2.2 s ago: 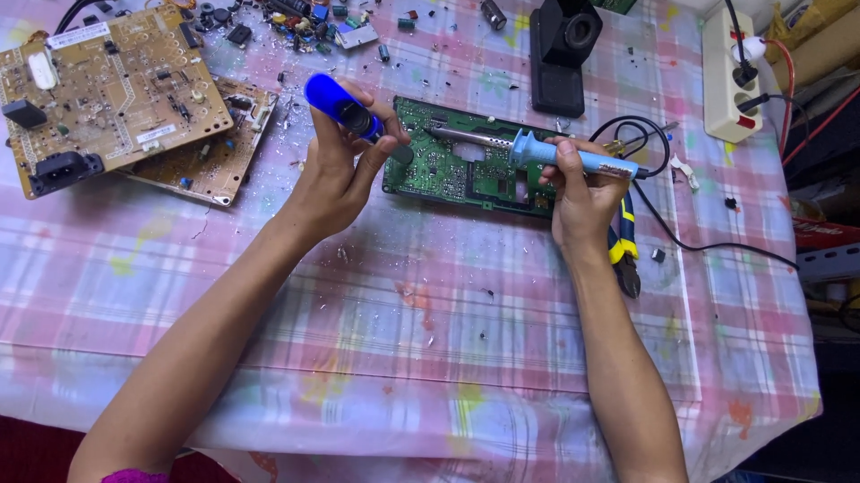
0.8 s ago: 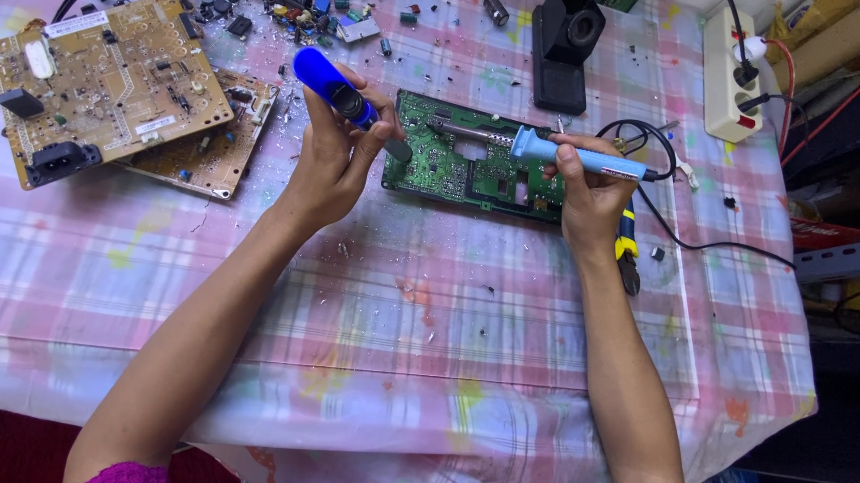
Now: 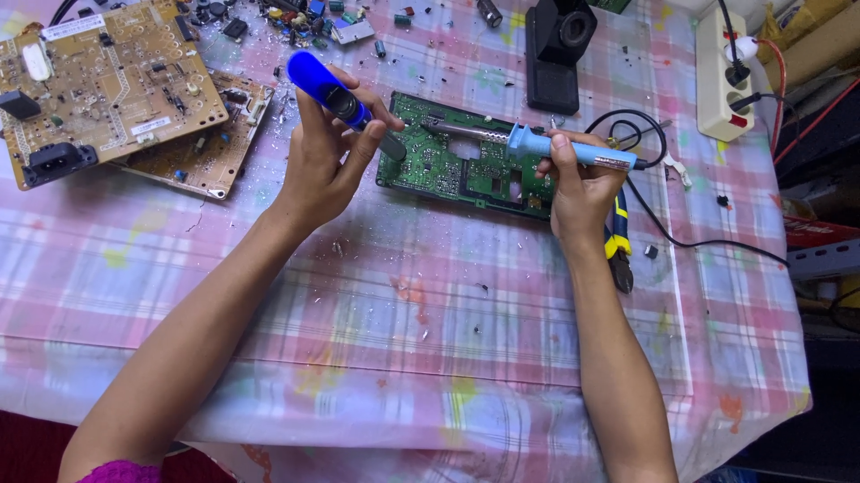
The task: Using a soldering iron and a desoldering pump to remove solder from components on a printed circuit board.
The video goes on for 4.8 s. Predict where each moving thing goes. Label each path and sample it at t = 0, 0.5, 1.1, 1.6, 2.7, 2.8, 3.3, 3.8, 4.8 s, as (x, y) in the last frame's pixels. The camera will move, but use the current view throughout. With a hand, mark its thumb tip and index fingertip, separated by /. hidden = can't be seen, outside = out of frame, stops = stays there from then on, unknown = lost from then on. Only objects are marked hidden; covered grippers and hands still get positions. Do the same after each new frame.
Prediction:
blue desoldering pump: (349, 109) (358, 58) (363, 75) (395, 64) (300, 51) (299, 49) (316, 60) (363, 100) (358, 94)
light blue soldering iron: (529, 142) (530, 145) (534, 147) (546, 145) (481, 46) (483, 44) (498, 60) (519, 72) (539, 114)
left hand: (379, 120)/(356, 87) (381, 73)/(360, 35) (383, 90)/(367, 54) (415, 81)/(402, 43) (329, 57)/(294, 22) (326, 55)/(291, 20) (345, 68)/(312, 33) (389, 120)/(371, 80) (383, 109)/(362, 71)
right hand: (556, 137)/(553, 138) (561, 139)/(554, 135) (563, 141)/(555, 143) (576, 141)/(570, 143) (479, 15)/(487, 23) (488, 8)/(496, 28) (509, 34)/(505, 36) (544, 38)/(547, 44) (573, 92)/(569, 105)

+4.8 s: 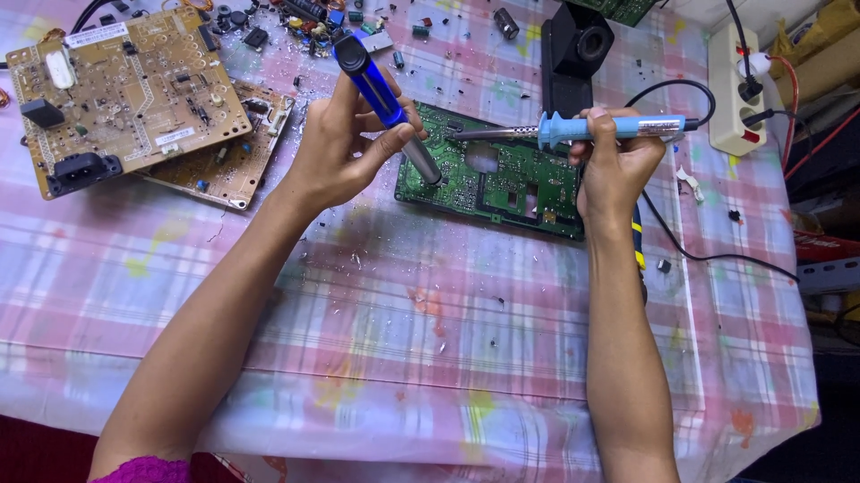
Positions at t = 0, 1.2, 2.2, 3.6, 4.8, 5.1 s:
blue desoldering pump: (390, 111) (397, 118) (403, 122) (401, 123) (390, 115) (390, 115)
light blue soldering iron: (562, 130) (494, 60) (498, 59) (492, 60) (582, 148) (579, 149)
left hand: (414, 127)/(395, 89) (421, 137)/(408, 94) (426, 144)/(413, 101) (428, 144)/(412, 102) (416, 131)/(397, 91) (417, 130)/(395, 91)
right hand: (596, 109)/(592, 122) (490, 31)/(511, 31) (491, 29)/(514, 35) (489, 27)/(517, 28) (614, 135)/(606, 144) (613, 133)/(603, 144)

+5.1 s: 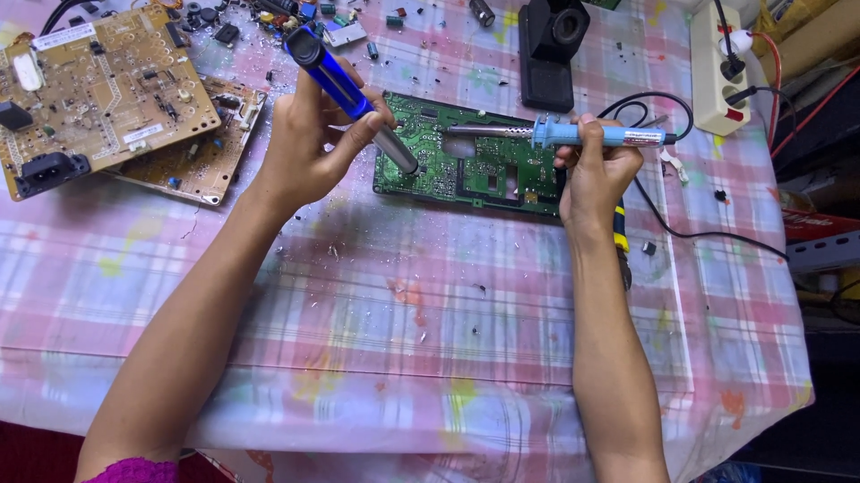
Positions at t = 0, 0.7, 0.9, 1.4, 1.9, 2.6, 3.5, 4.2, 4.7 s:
light blue soldering iron: (556, 133) (557, 132) (554, 133) (546, 124) (510, 61) (515, 79) (557, 138) (517, 65) (511, 66)
left hand: (382, 116)/(357, 77) (382, 116)/(357, 77) (382, 117)/(357, 78) (383, 113)/(358, 76) (384, 120)/(365, 87) (392, 125)/(370, 92) (391, 121)/(370, 80) (390, 118)/(367, 86) (392, 118)/(369, 88)
right hand: (588, 115)/(579, 127) (591, 114)/(585, 131) (587, 117)/(582, 130) (572, 103)/(574, 112) (520, 20)/(524, 37) (528, 45)/(530, 51) (591, 120)/(582, 134) (527, 19)/(531, 41) (513, 33)/(521, 47)

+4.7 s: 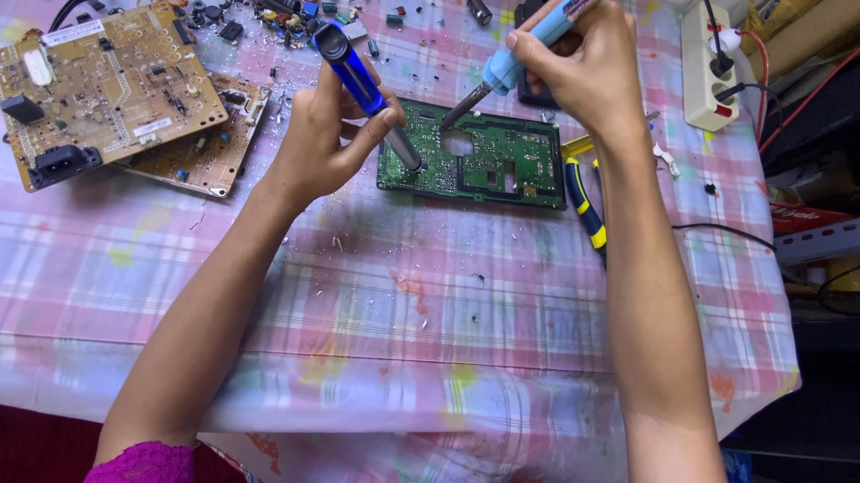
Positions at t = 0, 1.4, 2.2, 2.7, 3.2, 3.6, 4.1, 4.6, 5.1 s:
blue desoldering pump: (368, 97) (369, 99) (369, 98) (381, 102) (383, 108) stops
light blue soldering iron: (509, 63) (547, 138) (545, 139) (527, 130) (497, 65) (479, 46) stops
left hand: (396, 112)/(374, 83) (394, 112)/(373, 78) (394, 113)/(370, 78) (407, 120)/(390, 82) (407, 126)/(391, 83) (409, 132)/(395, 94) stops
right hand: (511, 32)/(519, 44) (578, 121)/(573, 137) (578, 122)/(573, 139) (549, 112)/(553, 125) (493, 40)/(501, 49) (478, 34)/(480, 27) (475, 20)/(491, 23) (479, 25)/(489, 22) (485, 29)/(482, 28)

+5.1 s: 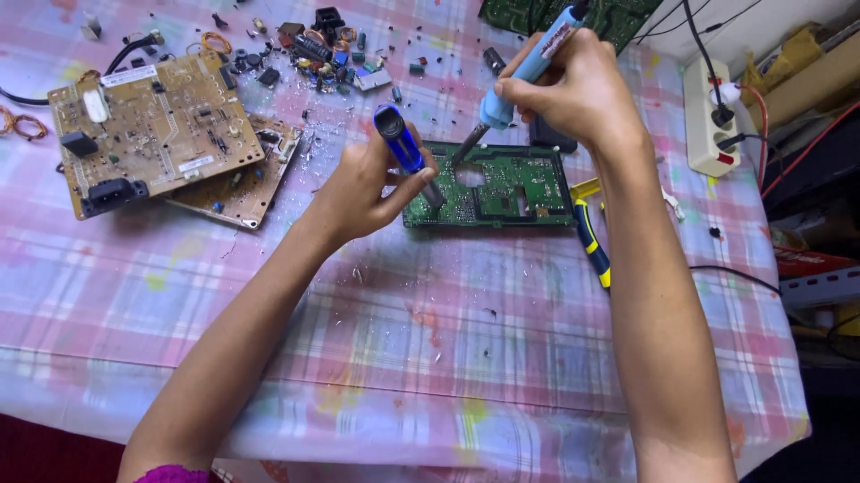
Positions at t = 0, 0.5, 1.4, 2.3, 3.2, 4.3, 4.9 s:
blue desoldering pump: (411, 157) (409, 157) (327, 104) (299, 118) (444, 113) (423, 147) (417, 151)
light blue soldering iron: (504, 102) (503, 96) (513, 108) (560, 157) (596, 161) (567, 170) (562, 169)
left hand: (431, 176)/(423, 141) (430, 178)/(420, 142) (346, 98)/(332, 75) (291, 88)/(276, 86) (462, 124)/(454, 92) (441, 159)/(436, 133) (434, 165)/(432, 139)
right hand: (504, 90)/(502, 89) (499, 74)/(508, 88) (512, 83)/(518, 93) (577, 141)/(580, 150) (624, 146)/(617, 158) (594, 152)/(590, 164) (590, 151)/(582, 162)

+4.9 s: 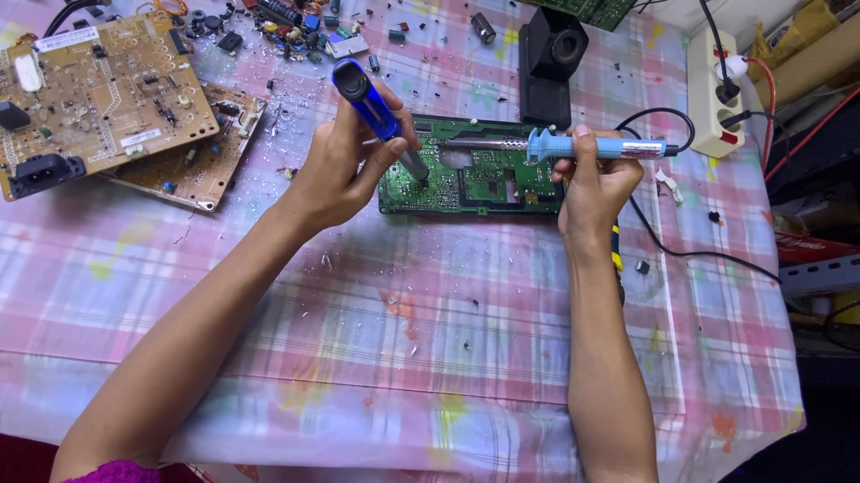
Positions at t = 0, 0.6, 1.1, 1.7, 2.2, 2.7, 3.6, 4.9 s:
blue desoldering pump: (383, 122) (389, 127) (391, 130) (334, 105) (347, 114) (345, 112) (326, 107) (289, 111)
light blue soldering iron: (551, 146) (532, 136) (497, 87) (546, 159) (555, 167) (542, 173) (553, 169) (540, 171)
left hand: (402, 139)/(399, 109) (412, 147)/(408, 113) (411, 150)/(410, 120) (359, 123)/(345, 88) (373, 133)/(353, 95) (371, 130)/(348, 94) (358, 114)/(331, 88) (288, 125)/(329, 144)
right hand: (582, 126)/(573, 138) (556, 107)/(551, 126) (497, 60)/(505, 64) (572, 146)/(567, 155) (587, 148)/(580, 164) (576, 156)/(570, 172) (591, 154)/(580, 167) (570, 154)/(561, 165)

